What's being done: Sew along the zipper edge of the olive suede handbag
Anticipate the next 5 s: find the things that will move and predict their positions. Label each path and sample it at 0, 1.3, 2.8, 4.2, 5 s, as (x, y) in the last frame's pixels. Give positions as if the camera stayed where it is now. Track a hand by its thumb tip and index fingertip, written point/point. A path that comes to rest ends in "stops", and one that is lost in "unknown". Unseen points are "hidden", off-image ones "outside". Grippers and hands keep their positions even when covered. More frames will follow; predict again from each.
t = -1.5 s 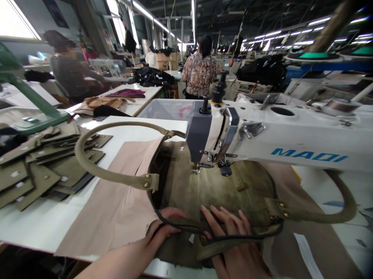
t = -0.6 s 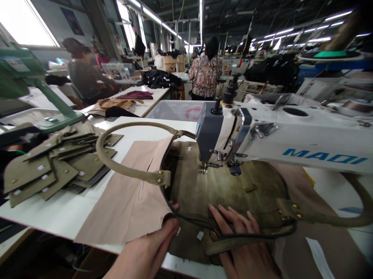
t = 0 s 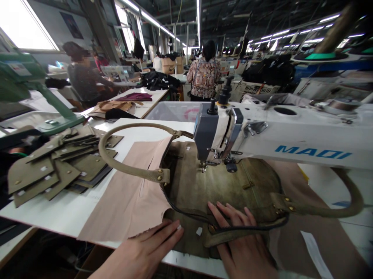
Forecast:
olive suede handbag with beige lining: (210, 192) (208, 187) (212, 187) (196, 164) (202, 168)
left hand: (150, 252)/(184, 233) (173, 204)/(184, 201) (200, 246)/(203, 231) (199, 192)/(200, 188) (198, 193)/(203, 190)
right hand: (220, 228)/(210, 205) (215, 226)/(210, 209) (222, 233)/(212, 210) (218, 185)/(214, 184) (241, 163)/(236, 166)

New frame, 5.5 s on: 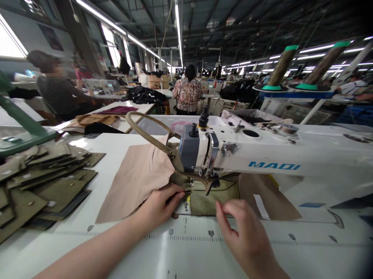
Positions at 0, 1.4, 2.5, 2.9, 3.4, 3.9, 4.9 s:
olive suede handbag with beige lining: (189, 184) (185, 183) (184, 177) (186, 181) (185, 181) (184, 182) (180, 184)
left hand: (182, 194)/(186, 197) (180, 193)/(188, 183) (176, 187)/(190, 175) (176, 195)/(182, 177) unknown
right hand: (218, 204)/(216, 206) (205, 190)/(200, 192) (181, 202)/(177, 196) (186, 203)/(181, 203) outside/(363, 159) (238, 217)/(219, 211) (204, 197)/(197, 194)

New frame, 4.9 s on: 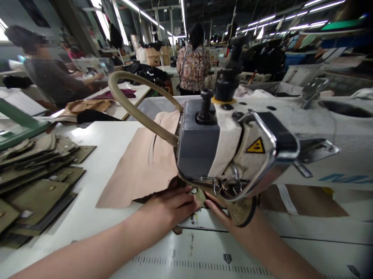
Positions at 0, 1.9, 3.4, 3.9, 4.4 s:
olive suede handbag with beige lining: (184, 182) (178, 175) (174, 179) (173, 177) (177, 175)
left hand: (185, 211)/(201, 205) (187, 195)/(199, 191) (189, 204)/(198, 199) (189, 203)/(193, 203) (190, 203)/(194, 200)

